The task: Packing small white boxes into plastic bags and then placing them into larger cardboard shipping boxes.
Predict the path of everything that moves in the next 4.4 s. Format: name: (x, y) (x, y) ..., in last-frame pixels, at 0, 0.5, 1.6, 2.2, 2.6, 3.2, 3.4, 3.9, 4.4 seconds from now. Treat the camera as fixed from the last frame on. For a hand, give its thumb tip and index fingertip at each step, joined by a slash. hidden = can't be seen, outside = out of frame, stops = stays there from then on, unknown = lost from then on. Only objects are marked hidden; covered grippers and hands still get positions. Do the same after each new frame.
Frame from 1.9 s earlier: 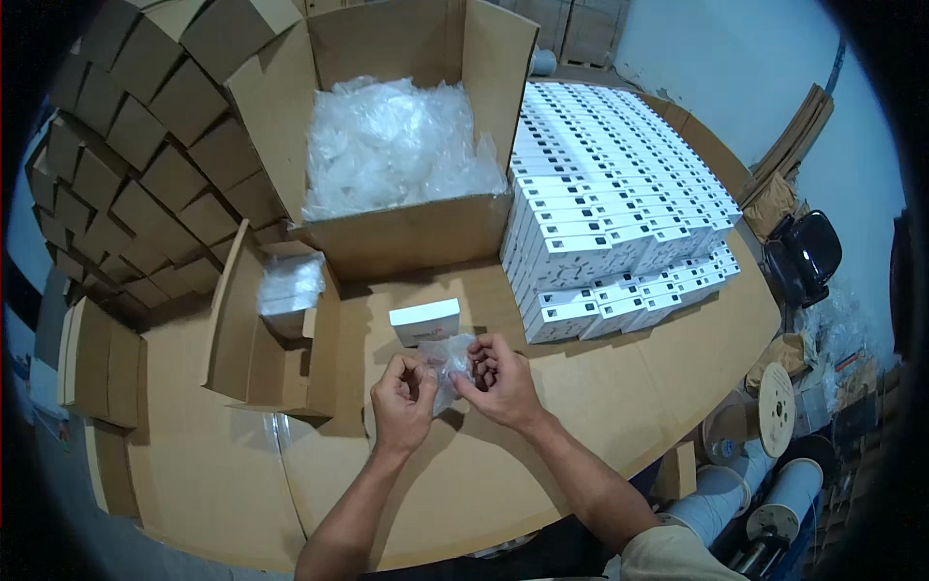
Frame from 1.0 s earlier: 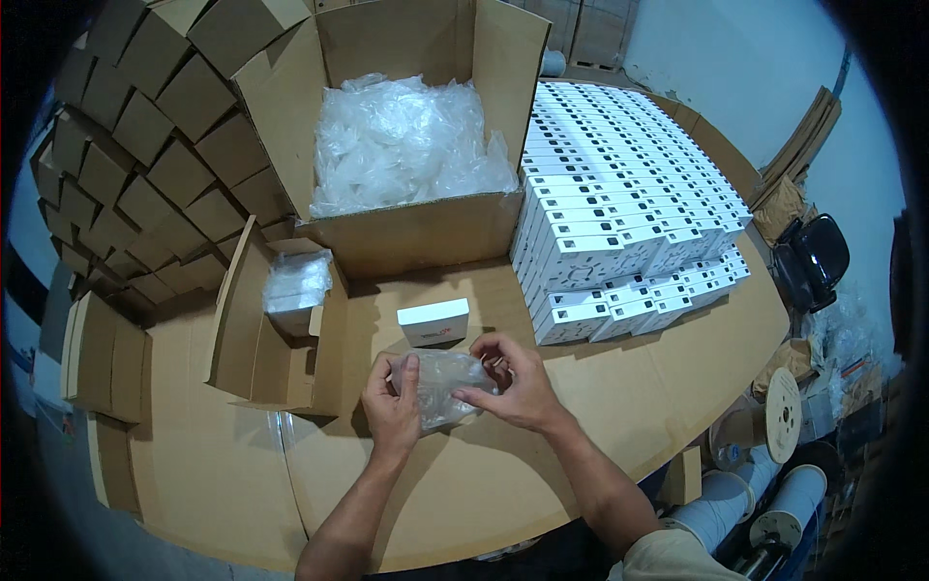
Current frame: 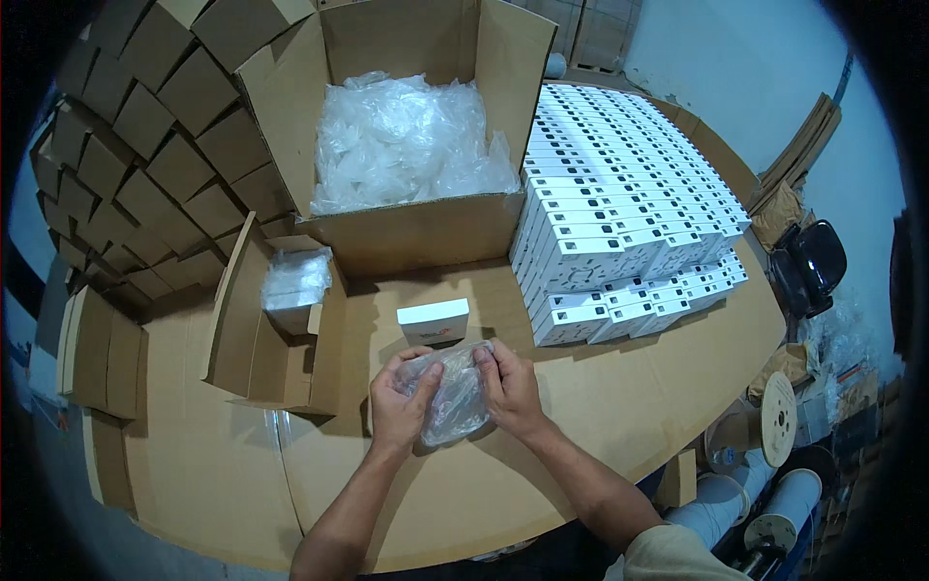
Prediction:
clear plastic bag: (454, 394) (459, 376) (448, 387) (439, 380) (456, 379) (447, 393) (457, 393) (442, 383) (459, 400)
left hand: (432, 358)/(427, 360) (403, 357)/(409, 361) (453, 389)/(444, 374) (449, 386)/(431, 363) (458, 390)/(446, 374) (418, 359)/(425, 366) (414, 363)/(420, 375) (395, 352)/(404, 362) (410, 363)/(415, 367)
right hand: (478, 352)/(482, 365) (512, 335)/(499, 353) (458, 384)/(461, 352) (432, 398)/(447, 388) (481, 327)/(501, 303) (476, 352)/(470, 354) (496, 343)/(490, 344) (485, 348)/(483, 363) (489, 343)/(481, 342)

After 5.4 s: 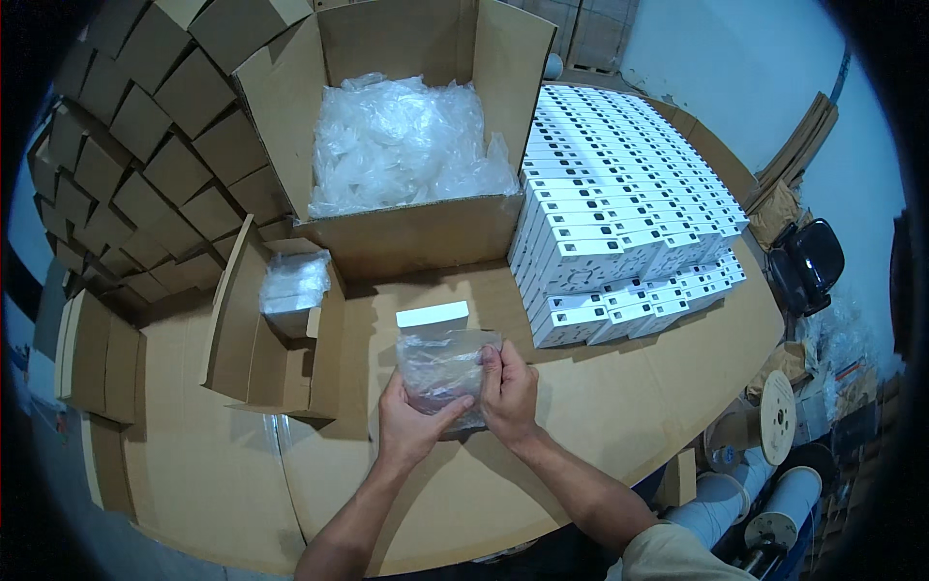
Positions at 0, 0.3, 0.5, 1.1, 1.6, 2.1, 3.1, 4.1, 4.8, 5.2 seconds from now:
small white box with red logo: (433, 321) (433, 321) (433, 321) (433, 321) (433, 321) (433, 321) (449, 290) (448, 302) (443, 339) (443, 351)
left hand: (461, 387)/(434, 362) (432, 381)/(423, 372) (391, 357)/(404, 360) (404, 368)/(412, 376) (463, 392)/(425, 362) (460, 402)/(436, 374) (450, 397)/(425, 369) (448, 398)/(425, 371) (449, 398)/(422, 367) (432, 366)/(429, 363)
right hand: (487, 348)/(487, 362) (504, 337)/(504, 355) (496, 343)/(495, 360) (476, 343)/(483, 322) (457, 373)/(455, 362) (459, 316)/(450, 311) (480, 312)/(494, 285) (488, 314)/(505, 299) (479, 324)/(488, 308) (474, 326)/(479, 311)

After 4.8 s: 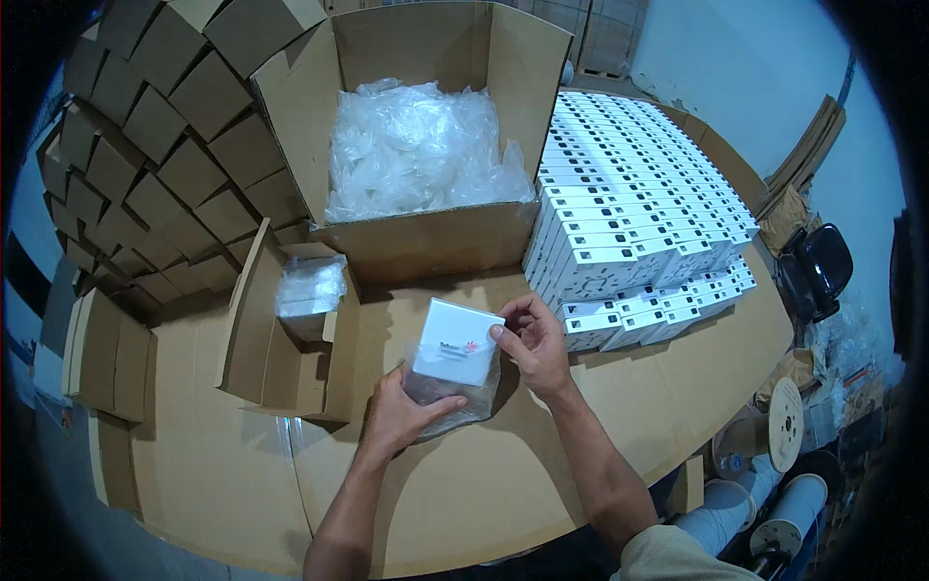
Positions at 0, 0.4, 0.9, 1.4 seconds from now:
clear plastic bag: (453, 388) (458, 389) (441, 382) (442, 367)
small white box with red logo: (457, 344) (457, 356) (437, 346) (449, 381)
left hand: (462, 402)/(435, 372) (446, 371)/(443, 367) (423, 353)/(423, 351) (412, 350)/(420, 349)
right hand: (493, 329)/(502, 314) (488, 332)/(493, 317) (458, 345)/(461, 351) (463, 338)/(453, 338)

